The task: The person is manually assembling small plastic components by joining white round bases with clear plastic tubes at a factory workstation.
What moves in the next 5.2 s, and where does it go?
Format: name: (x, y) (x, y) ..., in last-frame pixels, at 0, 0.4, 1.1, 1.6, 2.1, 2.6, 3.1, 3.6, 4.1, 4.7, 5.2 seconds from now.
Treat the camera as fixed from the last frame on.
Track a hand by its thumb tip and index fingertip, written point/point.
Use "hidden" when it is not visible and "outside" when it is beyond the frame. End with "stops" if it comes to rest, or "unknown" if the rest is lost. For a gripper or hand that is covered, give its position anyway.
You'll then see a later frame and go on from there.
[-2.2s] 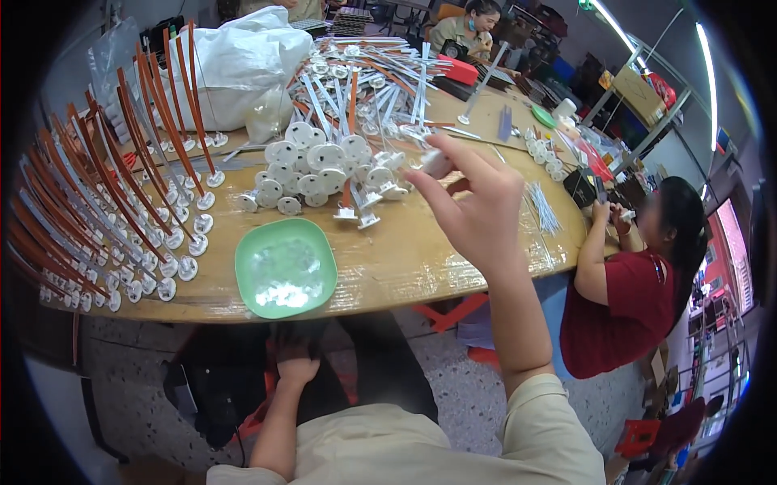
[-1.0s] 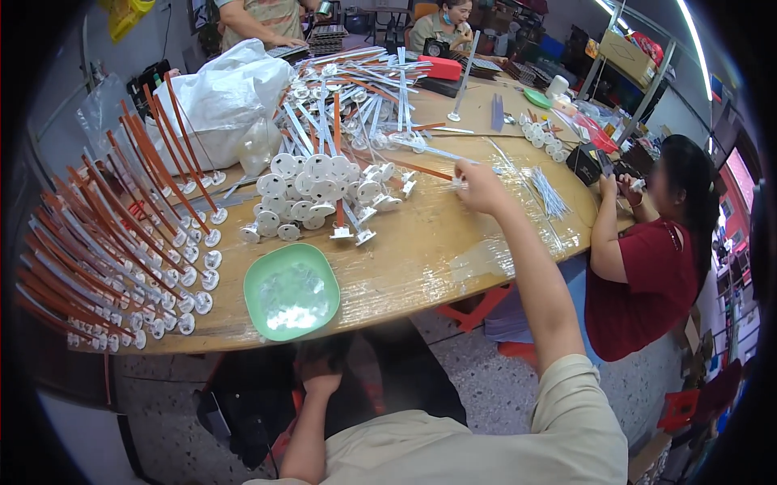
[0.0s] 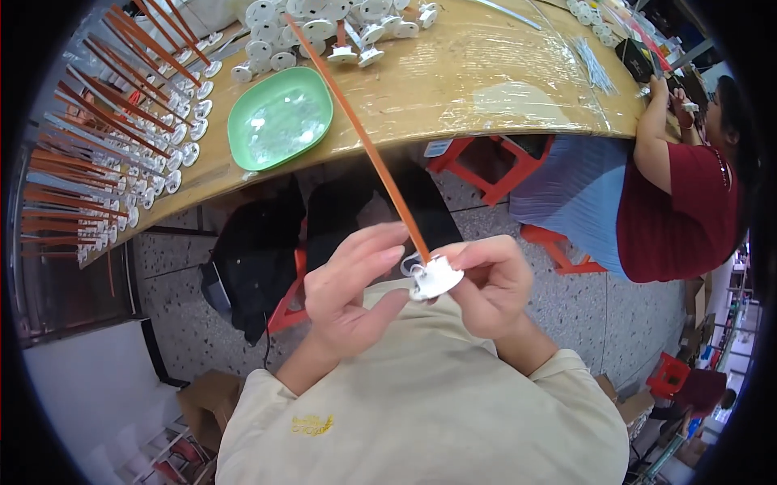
LED strip with orange back and white round base: (374, 158) (349, 176) (252, 185) (218, 186) (251, 171) (232, 180) (231, 169) (218, 164) (217, 165) (208, 171) (275, 146)
small clear plastic tab: hidden hidden hidden hidden hidden (390, 231) (335, 258) (309, 265) (302, 261) (344, 259) (377, 257)
left hand: (406, 288)/(399, 245) (394, 300)/(397, 277) (336, 308)/(325, 302) (324, 305)/(309, 300) (351, 302)/(335, 291) (358, 268)/(323, 242) (333, 264)/(283, 244) (310, 274)/(254, 244) (306, 278)/(252, 259) (307, 274)/(258, 258) (354, 268)/(322, 237)
right hand: (432, 282)/(441, 261) (393, 290)/(388, 277) (405, 193)/(413, 191) (294, 132)/(290, 129) (290, 125)/(288, 122) (398, 230)/(392, 223) (350, 267)/(350, 251) (327, 269)/(319, 258) (322, 268)/(312, 256) (289, 91)/(298, 90) (394, 275)/(396, 261)

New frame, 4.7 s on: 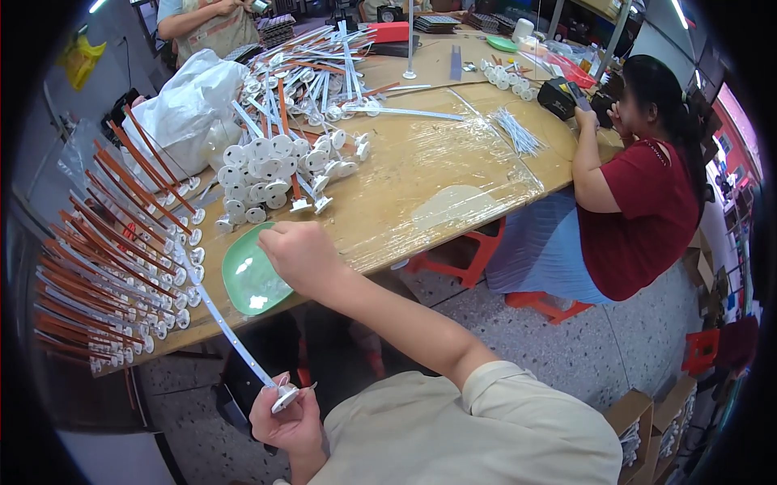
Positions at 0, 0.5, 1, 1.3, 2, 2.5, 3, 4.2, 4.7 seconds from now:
LED strip with orange back and white round base: (217, 319) (264, 297) (294, 297) (260, 310) (265, 309) (267, 304) (267, 305) (240, 252) (234, 192)
small clear plastic tab: (331, 376) (356, 370) (363, 377) (361, 399) (350, 392) (351, 387) (353, 384) hidden hidden
left hand: (309, 389)/(268, 381) (344, 380)/(313, 362) (361, 384)/(333, 363) (353, 395)/(319, 376) (347, 393)/(312, 378) (346, 390)/(314, 373) (349, 387)/(314, 368) (327, 363)/(291, 343) (306, 313)/(267, 278)
right hand: (265, 248)/(272, 245) (374, 380)/(371, 370) (378, 385)/(376, 376) (371, 398)/(370, 390) (362, 398)/(359, 391) (360, 391)/(359, 384) (362, 389)/(358, 383) (335, 364)/(325, 345) (322, 274)/(316, 253)

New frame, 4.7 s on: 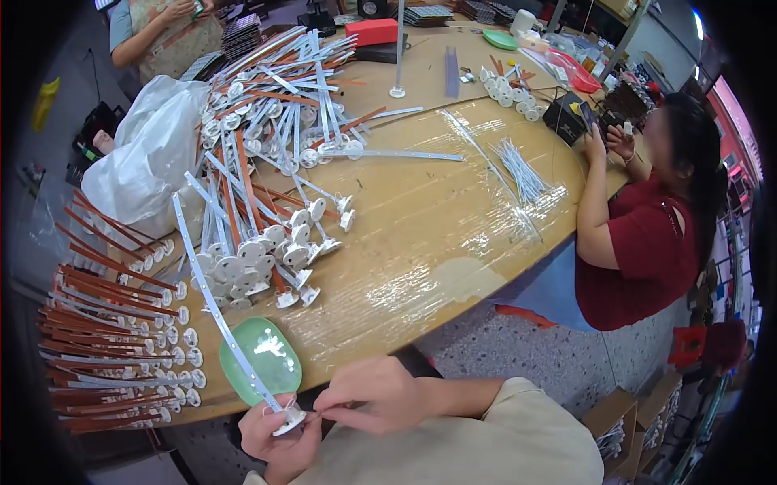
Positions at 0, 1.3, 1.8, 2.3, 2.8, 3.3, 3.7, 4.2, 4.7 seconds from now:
LED strip with orange back and white round base: (214, 310) (234, 375) (224, 389) (236, 388) (237, 385) (224, 404) (221, 408) (264, 356) (324, 236)
small clear plastic tab: hidden (326, 412) (317, 408) (314, 398) (323, 407) (324, 417) (326, 415) hidden hidden
left hand: (314, 416)/(277, 413) (285, 439)/(264, 398) (288, 437)/(255, 395) (279, 431)/(243, 386) (274, 424)/(241, 380) (321, 422)/(291, 398) (329, 417)/(308, 403) (368, 441)/(351, 434) (349, 409)/(319, 387)
right hand: (328, 413)/(321, 403) (335, 409)/(337, 406) (332, 410)/(326, 414) (326, 402)/(315, 397) (332, 404)/(332, 402) (334, 412)/(332, 411) (346, 410)/(335, 414) (367, 405)/(357, 387) (348, 310)/(344, 310)

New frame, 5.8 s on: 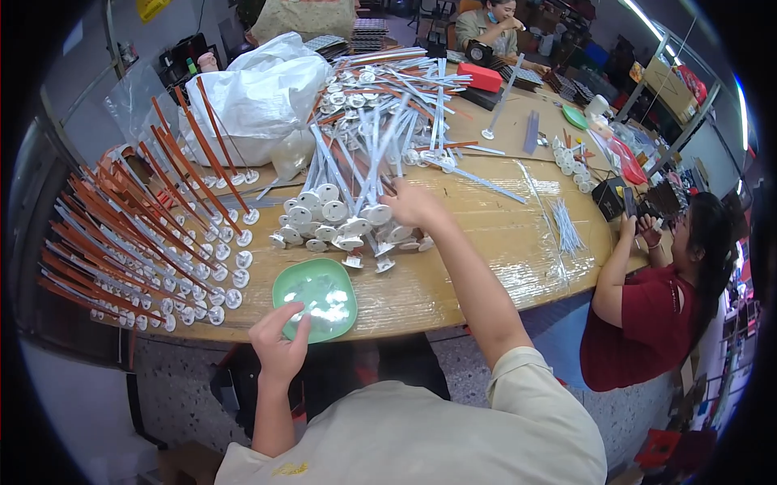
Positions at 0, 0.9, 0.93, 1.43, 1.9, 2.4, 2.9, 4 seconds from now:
LED strip with orange back and white round base: (346, 173) (342, 185) (342, 186) (340, 193) stops
left hand: (305, 316)/(299, 306) (297, 325)/(281, 303) (291, 325)/(275, 306) (257, 281)/(264, 305) (267, 280)/(266, 297) (327, 353)/(332, 360) (472, 470)/(488, 474) (461, 460)/(476, 459)
right hand: (381, 196)/(397, 187) (326, 198)/(377, 149) (328, 197)/(379, 150) (482, 236)/(483, 243) (471, 243)/(480, 249) (468, 247)/(474, 255) (475, 244)/(481, 250) (469, 246)/(477, 255)

